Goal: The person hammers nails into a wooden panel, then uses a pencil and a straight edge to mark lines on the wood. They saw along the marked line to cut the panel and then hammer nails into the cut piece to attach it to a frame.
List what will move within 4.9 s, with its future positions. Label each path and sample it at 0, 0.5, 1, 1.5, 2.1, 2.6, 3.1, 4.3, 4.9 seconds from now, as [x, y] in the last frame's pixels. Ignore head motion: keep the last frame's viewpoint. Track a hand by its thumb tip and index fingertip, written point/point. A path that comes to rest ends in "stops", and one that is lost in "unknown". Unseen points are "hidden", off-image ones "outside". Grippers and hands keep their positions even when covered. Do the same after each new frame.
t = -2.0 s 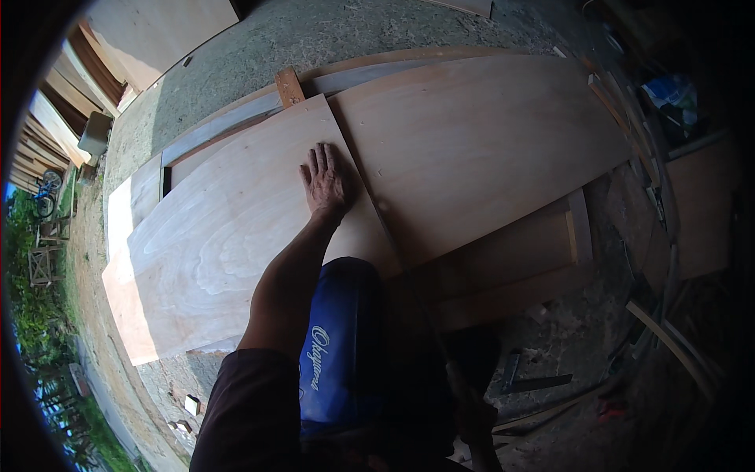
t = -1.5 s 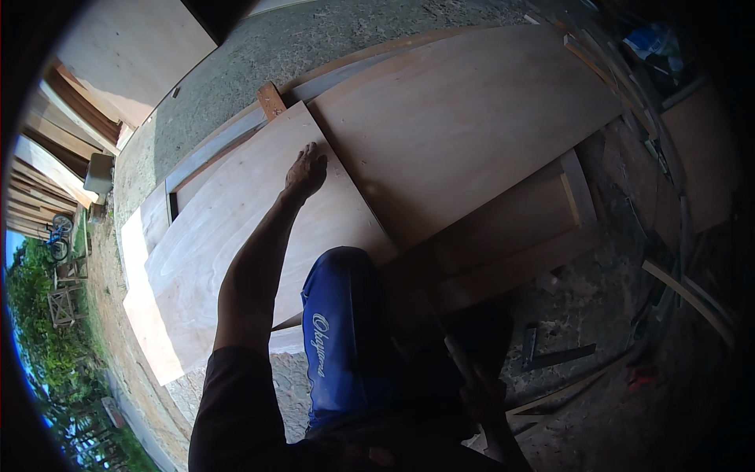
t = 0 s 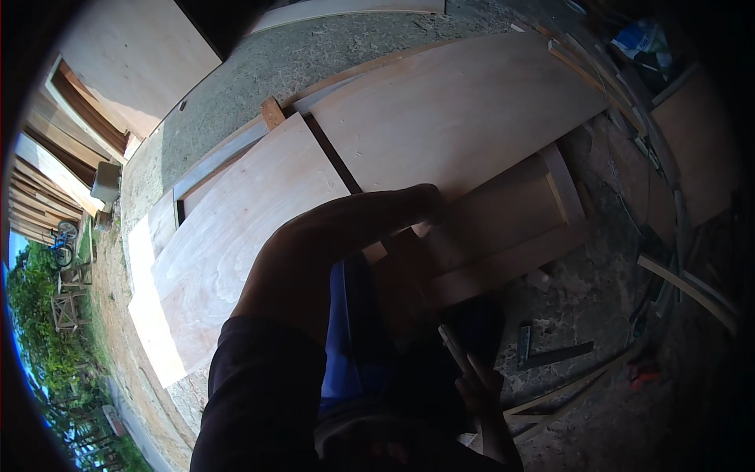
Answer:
hand saw: [446, 335] [567, 318] [558, 317] stops
long plywood panel with pale grain streak: [242, 230] [242, 230] [242, 230] [242, 230] [242, 230] [242, 230] [195, 263] [282, 187] [236, 235]
shorter plain plywood offcut: [454, 124] [467, 91] [476, 145] [480, 163] [549, 165] [625, 147] stops
orange-brown wooden batten: [274, 114] [274, 114] [274, 114] [274, 114] [274, 114] [274, 114] [274, 114] [574, 413] [539, 459]
left hand: [418, 231]/[422, 228] [421, 180]/[454, 171] [460, 302]/[472, 294] [394, 345]/[401, 314] [376, 309]/[363, 267] [270, 329]/[265, 322] [244, 315]/[252, 308] [256, 266]/[248, 268] [253, 278]/[267, 276]
right hand: [458, 379]/[467, 357] [511, 368]/[523, 358] [501, 347]/[516, 330] [464, 278]/[473, 260] [591, 296]/[599, 272] [500, 218]/[500, 212] [364, 275]/[380, 253] [515, 418]/[515, 427] [492, 467]/[500, 468]

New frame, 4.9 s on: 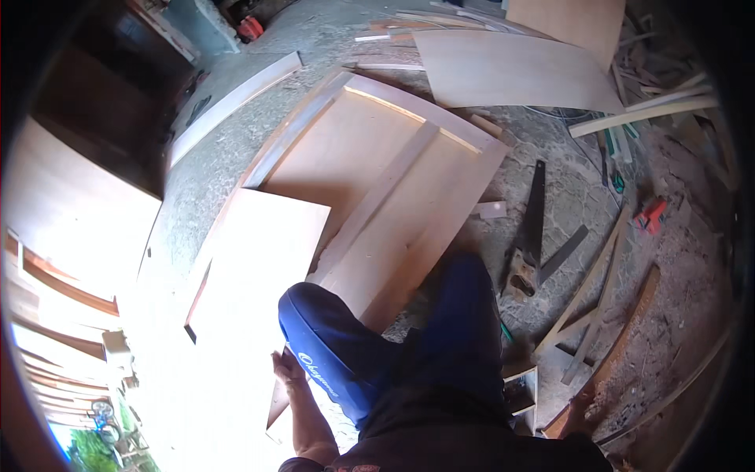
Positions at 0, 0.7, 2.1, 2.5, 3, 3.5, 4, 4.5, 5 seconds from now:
long plywood panel with pale grain streak: [242, 313] [249, 336] [258, 288] [256, 288] [252, 281] [173, 350] [225, 312] [230, 309] [247, 312]
left hand: [279, 353]/[289, 345] [312, 325]/[329, 308] [254, 371]/[248, 390] [261, 375]/[251, 389] [249, 376]/[238, 381] [232, 378]/[223, 376] [236, 378]/[225, 375] [233, 376]/[224, 375] [256, 377]/[251, 389]
right hand: [587, 396]/[596, 392] [352, 266]/[349, 272] [402, 201]/[401, 201] [395, 196]/[395, 195] [392, 194]/[395, 194] [277, 258]/[278, 253] [210, 281]/[205, 272] [209, 279]/[204, 268] [213, 287]/[206, 271]

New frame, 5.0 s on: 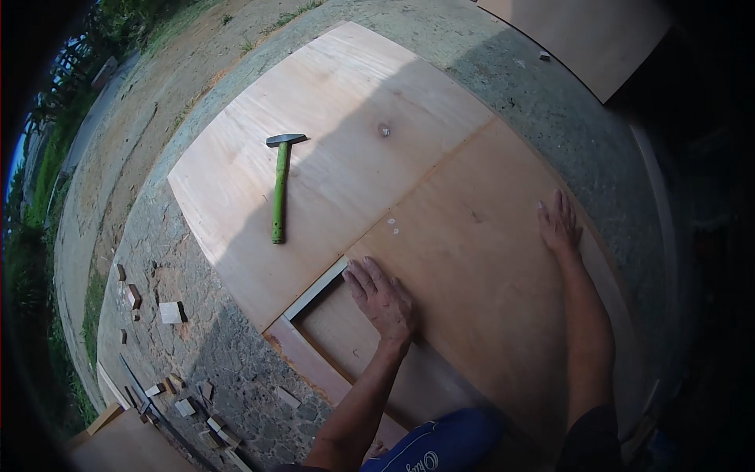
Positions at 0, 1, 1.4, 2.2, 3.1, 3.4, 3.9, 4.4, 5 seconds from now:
long plywood panel with pale grain streak: [513, 301] [526, 280] [520, 277] [527, 280] [533, 302] [523, 283] [523, 282] [529, 292] [549, 329]
left hand: [390, 281]/[363, 262] [388, 286]/[382, 274] [391, 288]/[385, 273] [388, 284]/[378, 267] [384, 283]/[372, 268] [388, 285]/[379, 269] [383, 283]/[376, 269] [382, 284]/[374, 270] [374, 261]/[363, 246]
right hand: [541, 205]/[559, 191] [543, 184]/[550, 178] [549, 180]/[551, 177] [539, 180]/[550, 173] [510, 151]/[517, 145] [514, 148]/[517, 146] [513, 150]/[516, 147] [506, 151]/[517, 139] [510, 354]/[526, 337]

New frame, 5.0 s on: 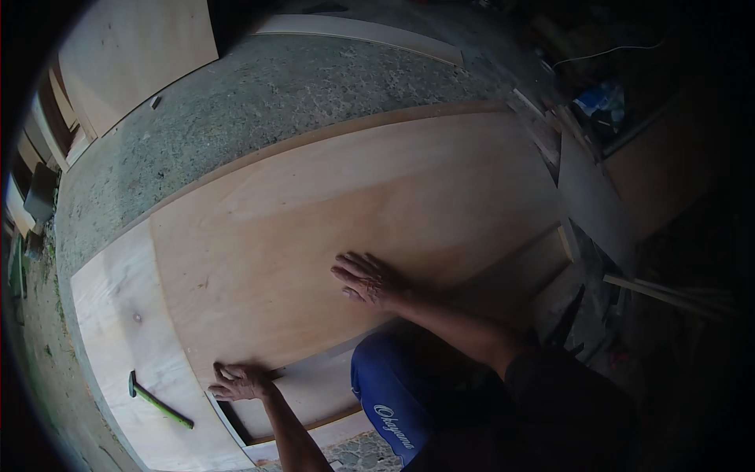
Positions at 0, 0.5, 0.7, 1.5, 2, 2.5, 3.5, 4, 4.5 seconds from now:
long plywood panel with pale grain streak: [354, 236] [395, 225] [424, 214] [460, 190] [478, 202] [476, 200] [496, 216] [343, 207] [343, 207]
left hand: [227, 364]/[215, 365] [215, 354]/[207, 356] [216, 347]/[207, 353] [434, 141]/[422, 121] [435, 129]/[421, 116] [432, 138]/[422, 120] [466, 310]/[462, 282] [476, 331]/[477, 308] [458, 330]/[466, 304]
right hand: [348, 292]/[340, 270] [488, 253]/[511, 255] [485, 258]/[510, 255] [490, 275]/[505, 260] [494, 271]/[509, 258] [493, 271]/[505, 259] [484, 420]/[484, 417] [496, 404]/[497, 400] [507, 383]/[507, 378]

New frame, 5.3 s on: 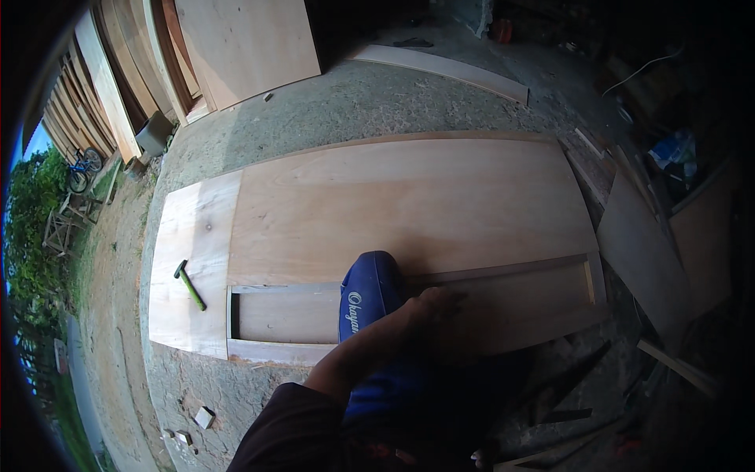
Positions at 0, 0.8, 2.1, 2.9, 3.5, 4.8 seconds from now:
green-handled hammer: [190, 286] [190, 286] [190, 286] [190, 286] [190, 286] [259, 276]
bunch of small nails: hidden [500, 295] [359, 228] stops
single small nail: hidden [342, 256] [312, 284] [283, 285] [213, 333] [233, 286]
left hand: [458, 310]/[466, 294] [341, 259]/[342, 253] [309, 286]/[312, 283] [279, 285]/[276, 284] [216, 330]/[213, 331] [237, 287]/[228, 287]
right hand: [478, 436]/[479, 429] [505, 293]/[505, 293] [356, 205]/[358, 205] [286, 283]/[289, 277] [222, 303]/[217, 296] [279, 290]/[285, 283]

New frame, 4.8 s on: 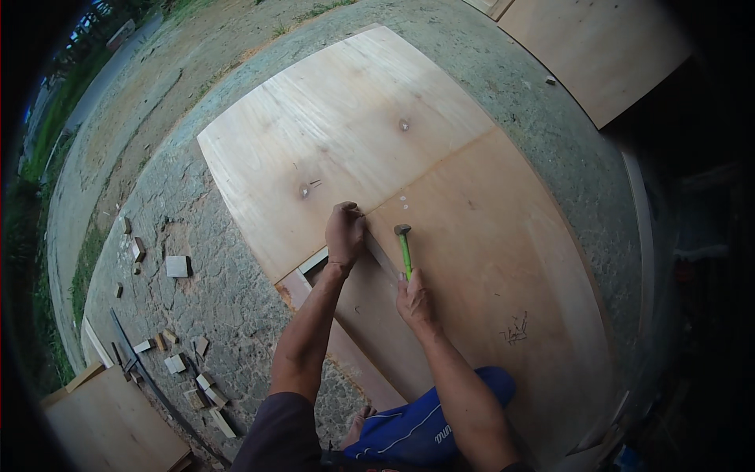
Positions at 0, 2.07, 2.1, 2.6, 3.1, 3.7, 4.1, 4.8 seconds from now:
green-handled hammer: [406, 255] [548, 471] [550, 469] [557, 453] [561, 424] [562, 363] [405, 237] [408, 233]
single small nail: [360, 214] hidden hidden hidden hidden [369, 228] stops
left hand: [362, 219]/[353, 206] [424, 254]/[411, 228] [423, 254]/[410, 228] unknown
right hand: [401, 279]/[411, 278] [542, 465]/[536, 470] [543, 465]/[537, 469] [547, 454]/[547, 457] [550, 459]/[549, 463] [550, 382]/[555, 373] [423, 273]/[424, 244] [415, 261]/[416, 232]

